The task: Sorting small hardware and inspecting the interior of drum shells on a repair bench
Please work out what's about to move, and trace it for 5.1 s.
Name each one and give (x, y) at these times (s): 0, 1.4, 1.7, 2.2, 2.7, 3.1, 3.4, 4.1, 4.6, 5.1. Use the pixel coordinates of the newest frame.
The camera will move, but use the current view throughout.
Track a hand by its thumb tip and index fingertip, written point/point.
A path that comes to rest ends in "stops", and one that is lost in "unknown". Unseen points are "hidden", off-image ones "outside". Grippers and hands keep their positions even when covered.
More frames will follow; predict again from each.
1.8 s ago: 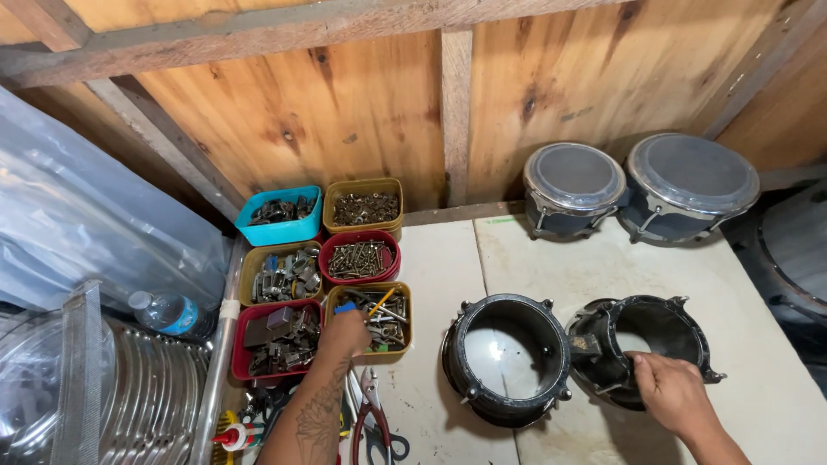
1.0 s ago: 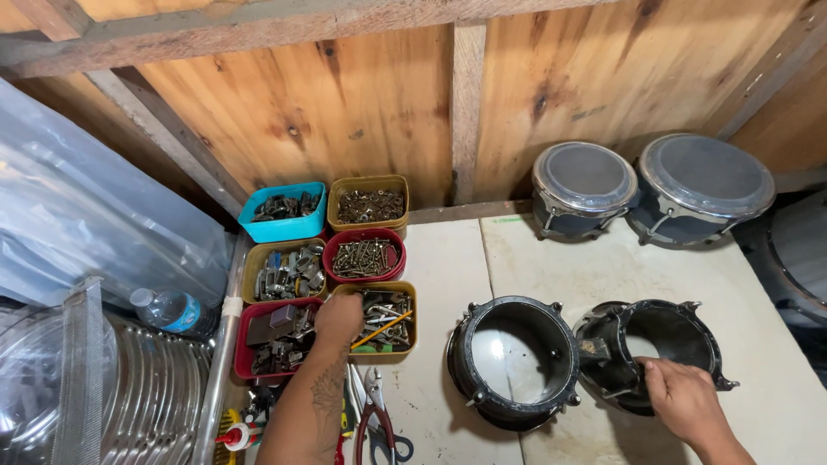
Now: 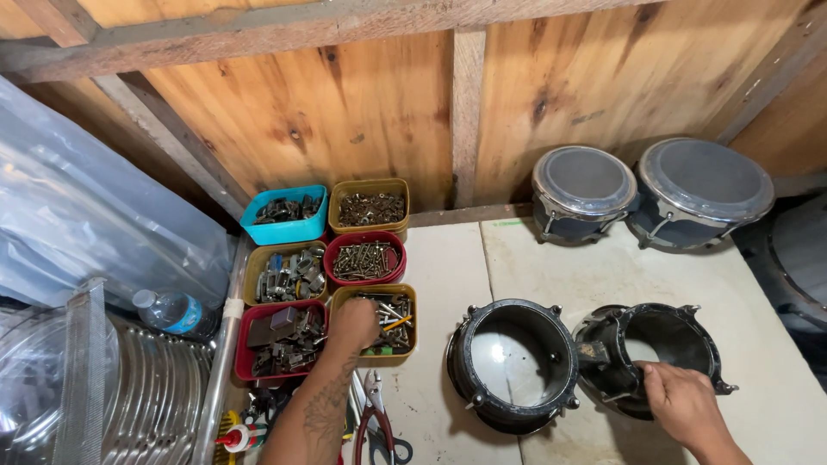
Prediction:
green-handled tool: (371, 344) (371, 344) (371, 344) (371, 344) (376, 341) (370, 306) (377, 342) stops
left hand: (366, 326)/(377, 320) (379, 322)/(383, 309) (377, 310)/(370, 300) (345, 353)/(363, 351) (352, 358)/(355, 360) (346, 348)/(365, 322) (333, 347)/(360, 332) (349, 345)/(348, 324) (342, 343)/(347, 342) (338, 331)/(345, 342)

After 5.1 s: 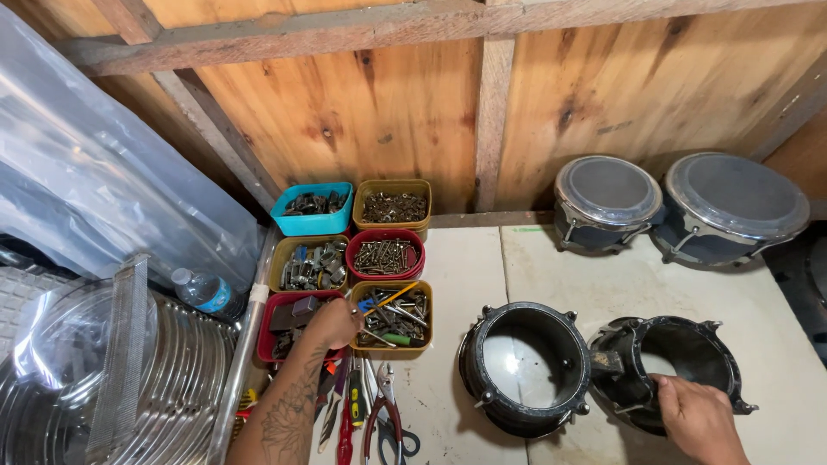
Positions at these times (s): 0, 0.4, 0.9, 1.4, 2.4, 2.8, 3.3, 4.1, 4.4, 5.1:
yellow pencil: (390, 298) (390, 298) (390, 298) (390, 298) (387, 291) (394, 296) (409, 321) (369, 290) (351, 295) (410, 329)
left hand: (356, 322)/(361, 334) (368, 336)/(373, 340) (352, 326)/(360, 326) (355, 332)/(375, 309) (367, 339)/(380, 310) (373, 319)/(372, 312) (386, 332)/(401, 306) (368, 311)/(367, 295) (365, 316)/(360, 316) (371, 338)/(392, 305)

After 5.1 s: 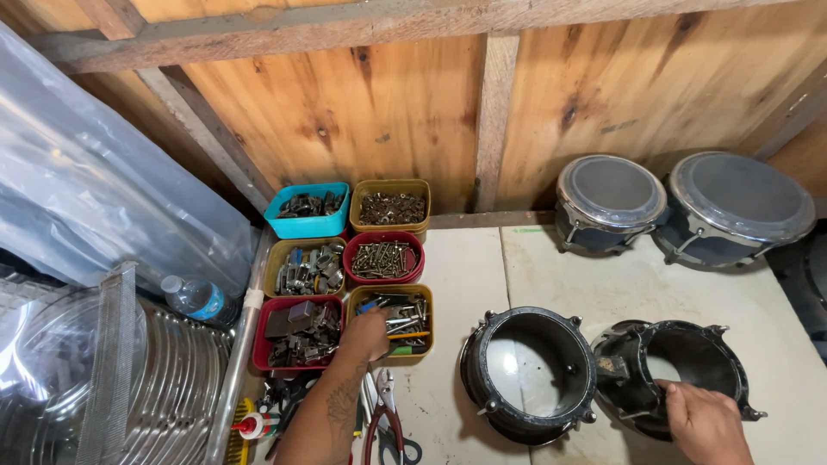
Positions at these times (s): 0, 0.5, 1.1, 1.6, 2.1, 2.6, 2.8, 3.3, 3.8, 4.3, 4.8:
yellow pencil: (408, 335) (408, 335) (408, 335) (380, 303) (366, 297) (351, 310) (349, 310) (355, 309) (383, 307) (404, 341) (404, 341)
left hand: (370, 344)/(391, 310) (378, 349)/(391, 322) (382, 348)/(394, 321) (378, 325)/(364, 299) (368, 317)/(357, 294) (359, 318)/(361, 311) (357, 314)/(358, 304) (361, 320)/(363, 309) (378, 331)/(381, 308) (389, 322)/(392, 302) (398, 308)/(390, 294)

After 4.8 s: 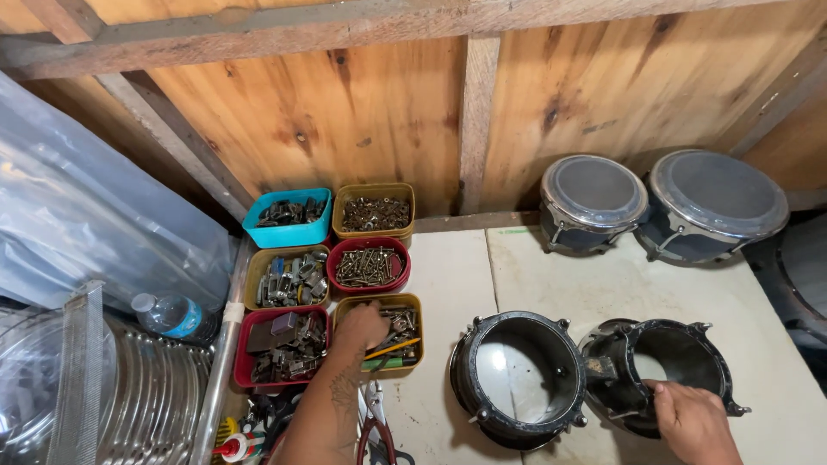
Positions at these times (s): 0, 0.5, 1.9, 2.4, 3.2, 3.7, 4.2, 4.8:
smaller black drum shell with connector block: (663, 375) (661, 377) (669, 379) (676, 380) (676, 379) (687, 381) (679, 379) (669, 380)
small metal socket wrench: hidden (341, 327) (526, 354) (650, 360) (609, 365) (569, 391) (562, 396) (519, 396)
left hand: (386, 318)/(377, 304) (382, 329)/(384, 326) (542, 359)/(552, 349) (728, 383)/(704, 382) (628, 372)/(611, 352) (592, 391)/(575, 371) (583, 400)/(572, 382) (536, 401)/(532, 385)
right hand: (661, 387)/(646, 385) (660, 388)/(644, 384) (660, 373)/(646, 358) (667, 379)/(646, 370) (650, 362)/(642, 361) (657, 372)/(639, 361) (646, 370)/(633, 370) (634, 362)/(632, 379)

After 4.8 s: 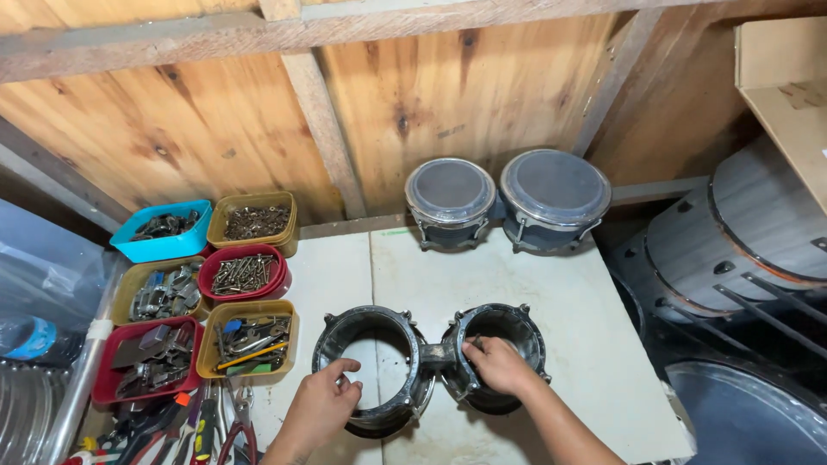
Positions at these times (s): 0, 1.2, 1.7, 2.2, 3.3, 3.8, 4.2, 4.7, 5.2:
small metal socket wrench: (341, 382) (387, 353) (386, 343) (377, 326) (388, 322) (367, 349) (372, 336) (378, 318) (381, 379)
left hand: (354, 384)/(360, 371) (385, 360)/(391, 359) (390, 351)/(391, 347) (377, 331)/(391, 334) (395, 327)/(393, 342) (367, 352)/(383, 349) (374, 341)/(389, 338) (386, 322)/(385, 340) (383, 385)/(397, 374)
right hand: (463, 342)/(468, 359) (462, 345)/(472, 361) (464, 346)/(476, 366) (463, 346)/(473, 364) (463, 345)/(484, 374) stops

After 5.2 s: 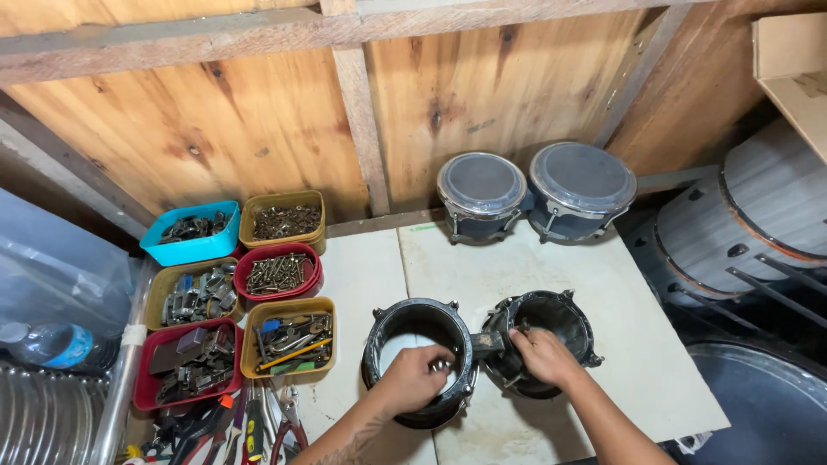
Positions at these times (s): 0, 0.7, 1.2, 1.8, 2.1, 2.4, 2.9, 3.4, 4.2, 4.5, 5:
small metal socket wrench: (441, 366) (440, 356) (440, 350) (455, 346) stops
left hand: (446, 371)/(455, 361) (415, 358)/(421, 355) (440, 347)/(440, 351) (456, 358)/(453, 353) (452, 340)/(443, 356) (458, 348)/(454, 356) (444, 343)/(435, 344) (460, 347)/(454, 353) (456, 347)/(448, 355) (458, 350)/(454, 356) (457, 359)/(452, 352)

